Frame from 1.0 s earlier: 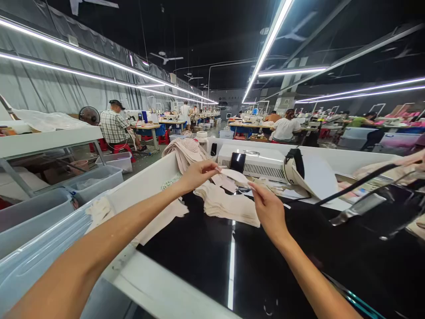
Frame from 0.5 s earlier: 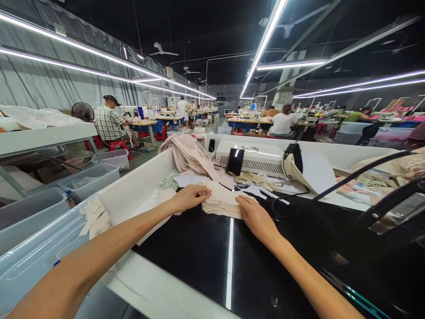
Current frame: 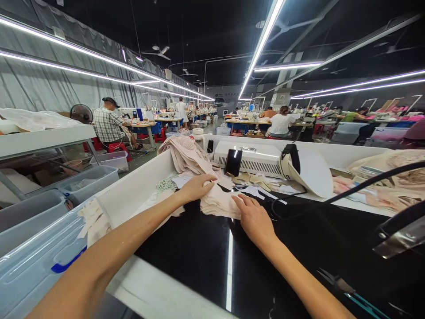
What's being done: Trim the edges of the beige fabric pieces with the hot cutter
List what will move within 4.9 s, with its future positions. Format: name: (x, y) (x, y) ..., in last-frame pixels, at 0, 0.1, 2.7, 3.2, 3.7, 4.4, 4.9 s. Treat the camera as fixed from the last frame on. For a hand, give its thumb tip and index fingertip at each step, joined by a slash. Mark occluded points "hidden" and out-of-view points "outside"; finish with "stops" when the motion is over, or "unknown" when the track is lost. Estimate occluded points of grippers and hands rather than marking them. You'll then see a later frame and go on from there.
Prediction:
beige fabric piece: hidden hidden (208, 276) (210, 288) (218, 254) (239, 284) (222, 274)
black handheld hot cutter: (398, 239) (398, 239) (398, 239) (398, 239) (398, 239) (398, 239) (379, 234)
left hand: (212, 185)/(216, 181) (219, 196)/(220, 186) (231, 247)/(208, 253) (240, 283)/(211, 273) (204, 271)/(189, 266) (235, 276)/(235, 275) (247, 286)/(256, 298)
right hand: (247, 211)/(232, 198) (244, 214)/(229, 202) (218, 293)/(217, 293) (230, 254)/(222, 260) (237, 259)/(238, 260) unknown

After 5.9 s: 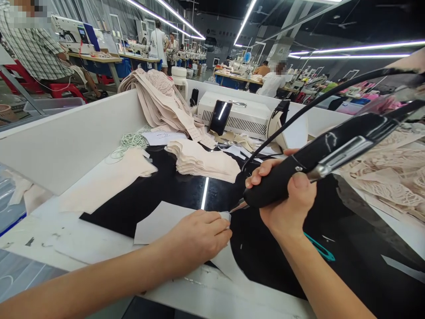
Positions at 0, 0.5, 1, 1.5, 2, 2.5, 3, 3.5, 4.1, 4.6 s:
beige fabric piece: (183, 220) (179, 218) (177, 219) (176, 218) (176, 218) (176, 218) (176, 217) (176, 218) (174, 219) (173, 209)
black handheld hot cutter: (312, 164) (317, 162) (320, 162) (321, 162) (321, 162) (318, 164) (314, 163) (309, 164) (365, 174) hidden
left hand: (225, 235)/(224, 239) (225, 234)/(225, 236) (221, 236)/(223, 235) (220, 236)/(223, 235) (222, 236)/(224, 234) (223, 236)/(224, 234) (221, 235)/(223, 234) (221, 233)/(222, 234) (193, 211)/(198, 204) (218, 251)/(216, 240)
right hand: (289, 166)/(287, 155) (287, 172)/(278, 169) (283, 171)/(279, 158) (285, 170)/(278, 161) (282, 168)/(278, 161) (275, 169)/(279, 158) (273, 167)/(276, 158) (267, 169)/(268, 161) (281, 179)/(296, 171) (288, 205)/(298, 185)

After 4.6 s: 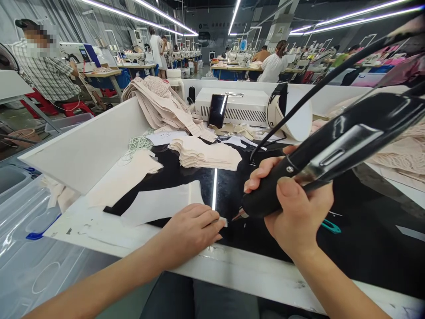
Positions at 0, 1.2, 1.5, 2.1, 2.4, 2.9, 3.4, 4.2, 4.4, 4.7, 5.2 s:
black handheld hot cutter: (329, 157) (312, 164) (306, 163) (312, 167) (313, 172) (298, 178) (278, 165) (292, 167) (295, 172) (284, 175) (296, 177)
left hand: (225, 232)/(224, 225) (222, 231)/(224, 223) (223, 231)/(225, 224) (223, 231)/(225, 224) (213, 230)/(218, 225) (214, 231)/(219, 226) (216, 231)/(220, 225) (214, 231)/(219, 225) stops
right hand: (270, 175)/(285, 160) (265, 173)/(283, 157) (257, 172)/(276, 158) (261, 179)/(278, 163) (269, 184)/(286, 164) (271, 179)/(289, 160) (246, 168)/(266, 153) (256, 170)/(279, 156) (260, 173)/(279, 157) (249, 179)/(267, 161) (264, 182)/(283, 162)

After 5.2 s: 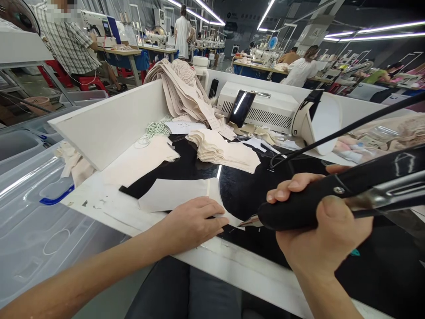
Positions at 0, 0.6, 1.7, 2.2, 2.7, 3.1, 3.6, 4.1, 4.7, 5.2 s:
beige fabric piece: (193, 191) (207, 192) (190, 210) (190, 212) (192, 213) (191, 213) (191, 213) (191, 213) (197, 216) (208, 206)
black handheld hot cutter: (349, 191) (369, 168) (312, 148) (303, 154) (310, 155) (309, 161) (308, 159) (307, 163) (337, 158) (336, 161)
left hand: (221, 227)/(228, 223) (204, 207)/(209, 206) (210, 211)/(221, 200) (214, 215)/(220, 202) (220, 216)/(222, 204) (212, 215)/(224, 201) (214, 217)/(225, 201) (210, 219)/(232, 198) (208, 207)/(207, 205) (197, 203)/(206, 209)
right hand: (309, 190)/(328, 172) (308, 170)/(322, 164) (280, 148)/(282, 150) (271, 154)/(275, 155) (274, 155)/(278, 152) (274, 164)/(272, 157) (269, 162)/(272, 157) (271, 169)/(267, 158) (292, 162)/(291, 158) (288, 164)/(290, 160)

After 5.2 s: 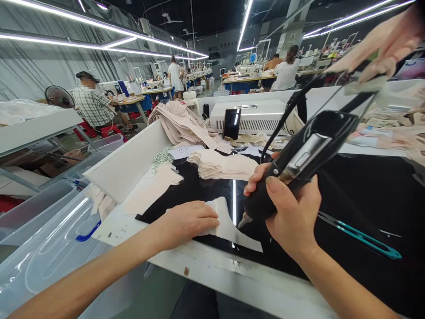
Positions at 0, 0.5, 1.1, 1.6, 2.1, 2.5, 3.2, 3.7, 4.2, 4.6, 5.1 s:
beige fabric piece: (219, 223) (216, 227) (216, 231) (218, 233) (217, 233) (216, 232) (218, 233) (218, 233) (218, 233) (216, 230) (204, 213)
black handheld hot cutter: (300, 164) (321, 178) (305, 180) (270, 142) (268, 146) (276, 151) (291, 153) (283, 160) (295, 161) (318, 162) (356, 182)
left hand: (208, 222)/(217, 226) (220, 207)/(228, 209) (218, 211)/(226, 211) (221, 213)/(224, 213) (220, 213)/(224, 212) (220, 214)/(225, 211) (225, 222)/(225, 224) (221, 226)/(227, 226) (218, 228)/(227, 228) (221, 227)/(226, 226) (231, 238)/(233, 241)
right hand: (260, 174)/(270, 167) (270, 191)/(284, 175) (278, 182)/(291, 166) (239, 153)/(257, 147) (236, 157)/(252, 154) (242, 163)/(260, 154) (251, 164)/(268, 157) (244, 169)/(260, 164) (252, 174)/(265, 170) (266, 176)/(281, 167) (287, 194)/(306, 179)

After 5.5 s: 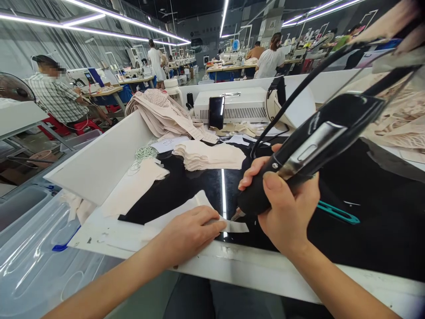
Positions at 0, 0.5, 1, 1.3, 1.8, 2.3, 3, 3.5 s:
beige fabric piece: (193, 206) (192, 205) (193, 203) (193, 203) (190, 205) (189, 204) (190, 203) (204, 216)
black handheld hot cutter: (311, 152) (289, 153) (277, 148) (268, 150) (328, 154) (315, 156) (304, 161) (321, 147)
left hand: (216, 227)/(223, 229) (219, 228)/(224, 227) (219, 230)/(226, 225) (219, 229)/(227, 225) (222, 227)/(225, 226) (221, 229)/(228, 230) (222, 233)/(228, 232) (215, 219)/(219, 220)
right hand: (258, 170)/(273, 162) (244, 168)/(259, 161) (236, 165)/(252, 158) (231, 162)/(245, 158) (273, 170)/(286, 163) (265, 173)/(273, 166) (259, 176)/(266, 169) (270, 166)/(280, 158)

